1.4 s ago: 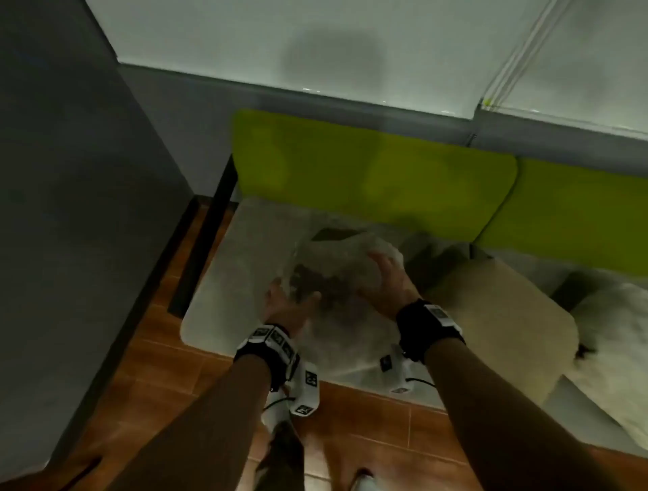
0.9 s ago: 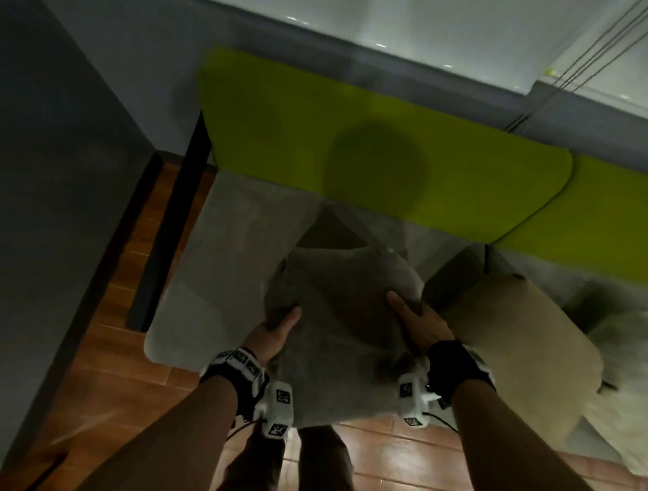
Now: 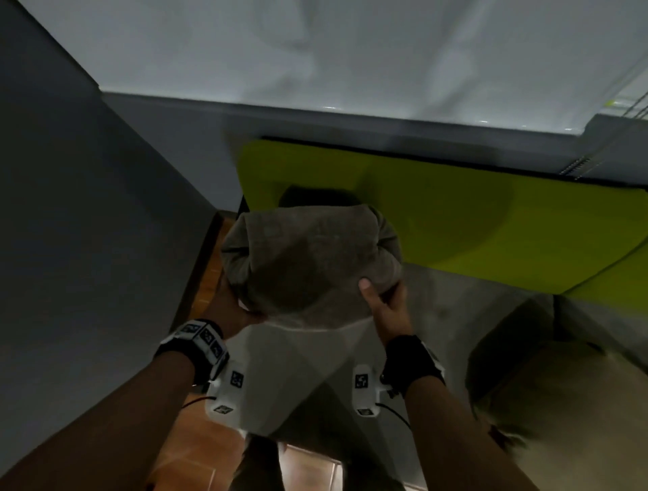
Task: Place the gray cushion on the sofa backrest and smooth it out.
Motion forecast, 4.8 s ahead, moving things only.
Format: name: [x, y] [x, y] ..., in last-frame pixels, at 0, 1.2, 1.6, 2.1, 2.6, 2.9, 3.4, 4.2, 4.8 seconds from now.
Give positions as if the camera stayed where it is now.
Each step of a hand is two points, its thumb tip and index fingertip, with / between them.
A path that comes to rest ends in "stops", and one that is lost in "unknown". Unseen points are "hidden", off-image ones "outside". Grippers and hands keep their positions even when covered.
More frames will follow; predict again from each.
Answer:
gray cushion: [311, 266] [295, 252] [273, 236] [278, 243] [286, 247] [290, 254] [288, 251] [288, 252] [301, 255]
left hand: [279, 316]/[245, 262] [261, 259]/[242, 208] [242, 264]/[224, 224] [241, 267]/[231, 235] [254, 259]/[243, 219] [252, 269]/[243, 235] [249, 266]/[239, 224] [240, 265]/[235, 231] [235, 221]/[236, 224]
right hand: [361, 284]/[381, 274] [354, 251]/[401, 262] [315, 256]/[351, 241] [346, 251]/[360, 250] [359, 233]/[359, 230] [350, 260]/[352, 257] [362, 237]/[374, 220] [387, 216]/[393, 220] [406, 233]/[416, 239]

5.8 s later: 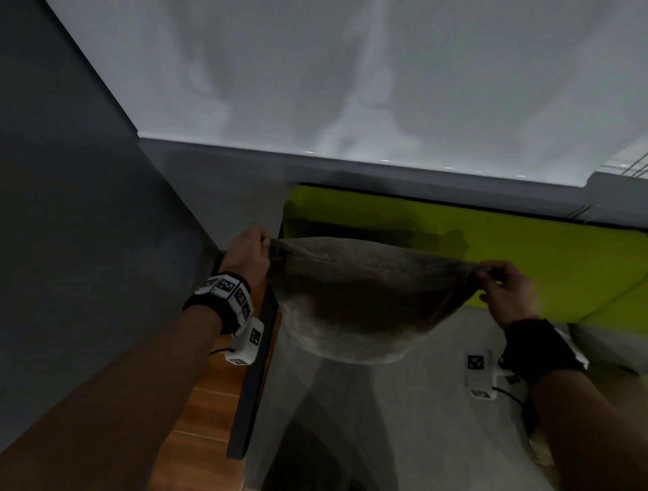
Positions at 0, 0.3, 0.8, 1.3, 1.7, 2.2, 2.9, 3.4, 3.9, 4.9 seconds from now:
gray cushion: [362, 298] [362, 298] [361, 300] [362, 301] [359, 298] [365, 295] [361, 277] [345, 270] [351, 274] [354, 279]
left hand: [263, 240]/[264, 240] [282, 265]/[286, 252] [258, 217]/[261, 224] [280, 270]/[276, 266] [269, 247]/[265, 247] [313, 247]/[307, 237] [342, 244]/[327, 216] [333, 272]/[330, 241] [315, 238]/[302, 212] [346, 266]/[348, 243]
right hand: [476, 274]/[477, 270] [474, 274]/[471, 267] [479, 278]/[477, 270] [477, 276]/[475, 271] [484, 269]/[484, 268] [436, 280]/[434, 263] [431, 248]/[447, 232] [358, 277]/[365, 248] [419, 240]/[433, 224] [351, 271]/[353, 249]

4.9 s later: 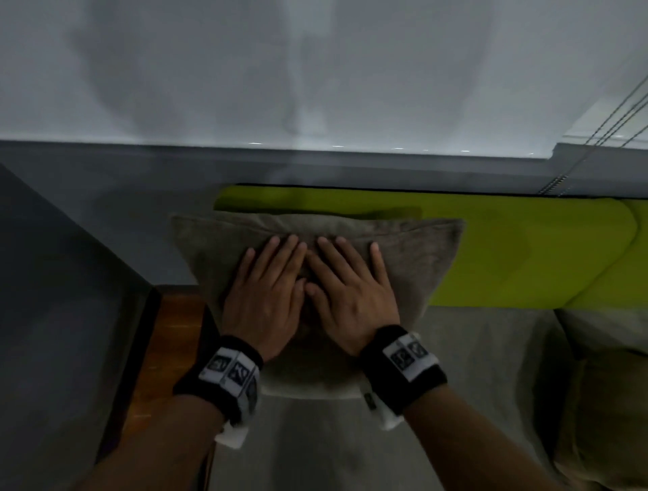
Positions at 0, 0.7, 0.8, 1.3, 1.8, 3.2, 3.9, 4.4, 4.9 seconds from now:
gray cushion: [314, 298] [322, 313] [317, 313] [319, 315] [320, 309] [314, 310] [315, 312] [342, 309] [372, 299]
left hand: [301, 281]/[301, 250] [214, 211]/[199, 233] [186, 198]/[185, 232] [202, 236]/[206, 245] [175, 235]/[190, 236] [217, 227]/[196, 247] [322, 435]/[300, 417] [252, 354]/[263, 348] [305, 289]/[261, 262]
right hand: [309, 287]/[308, 257] [428, 234]/[431, 241] [439, 232]/[452, 256] [429, 248]/[421, 260] [461, 232]/[446, 235] [382, 243]/[396, 238] [310, 349]/[320, 227] [423, 344]/[437, 250] [475, 339]/[535, 269]

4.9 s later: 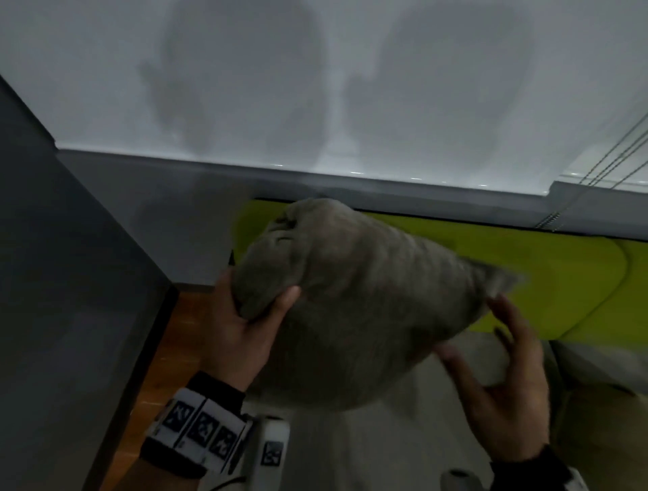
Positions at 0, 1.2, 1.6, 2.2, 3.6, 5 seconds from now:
gray cushion: [349, 302] [300, 312] [308, 309] [311, 320] [315, 319] [336, 322]
left hand: [298, 290]/[267, 265] [253, 370]/[234, 307] [255, 365]/[238, 310] [238, 267]/[242, 281] [233, 282]/[231, 276] [242, 276]/[242, 284]
right hand: [435, 345]/[490, 291] [343, 346]/[358, 310] [370, 318]/[385, 296] [402, 286]/[397, 305] [424, 268]/[414, 273] [430, 261]/[456, 285]

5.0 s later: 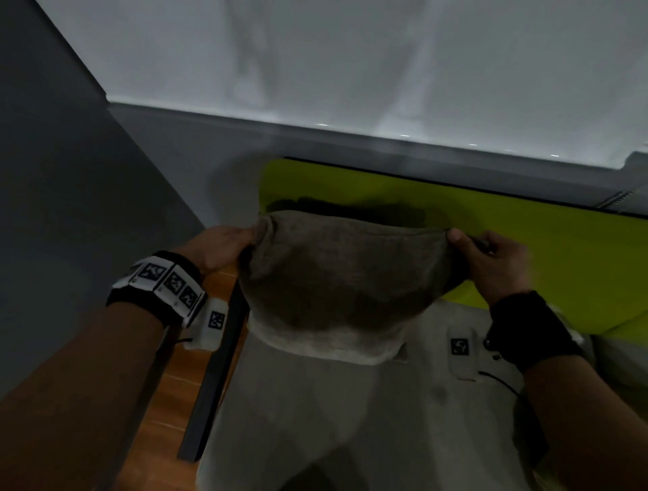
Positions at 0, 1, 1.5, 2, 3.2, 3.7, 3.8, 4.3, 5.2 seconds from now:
gray cushion: [344, 285] [332, 277] [321, 272] [326, 252] [311, 284] [321, 288] [326, 285] [332, 281] [332, 265]
left hand: [258, 232]/[260, 240] [239, 198]/[233, 203] [175, 177]/[173, 166] [310, 230]/[313, 197] [206, 190]/[215, 192] [207, 204]/[225, 211] [220, 229]/[234, 231] [233, 217]/[237, 222] [301, 210]/[293, 183]
right hand: [453, 233]/[478, 261] [473, 234]/[481, 241] [460, 245]/[474, 219] [329, 243]/[347, 207] [449, 262]/[462, 268] [492, 251]/[470, 263] [472, 277]/[452, 270] [454, 259]/[450, 269] [351, 227]/[374, 197]

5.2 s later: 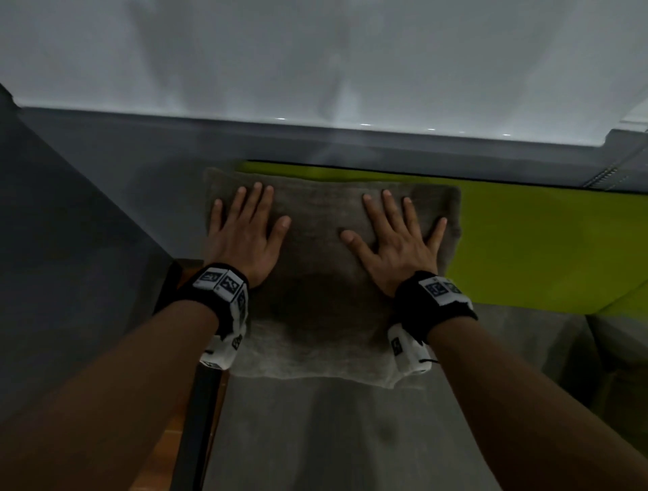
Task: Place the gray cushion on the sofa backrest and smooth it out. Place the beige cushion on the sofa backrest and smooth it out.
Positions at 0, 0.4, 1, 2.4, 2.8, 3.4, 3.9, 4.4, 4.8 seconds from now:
gray cushion: [326, 279] [329, 296] [332, 299] [334, 299] [334, 301] [343, 301] [330, 293] [319, 308] [384, 335]
left hand: [284, 218]/[269, 189] [201, 189]/[189, 179] [226, 211]/[205, 185] [220, 216]/[230, 218] [242, 247]/[234, 223] [277, 317]/[250, 272] [276, 315]/[235, 264] [282, 355]/[265, 332] [576, 481]/[554, 458]
right hand: [347, 233]/[367, 196] [465, 213]/[480, 204] [452, 234]/[482, 199] [467, 248]/[464, 258] [399, 294]/[408, 256] [405, 347]/[427, 283] [375, 333]/[409, 275] [382, 347]/[426, 297] outside

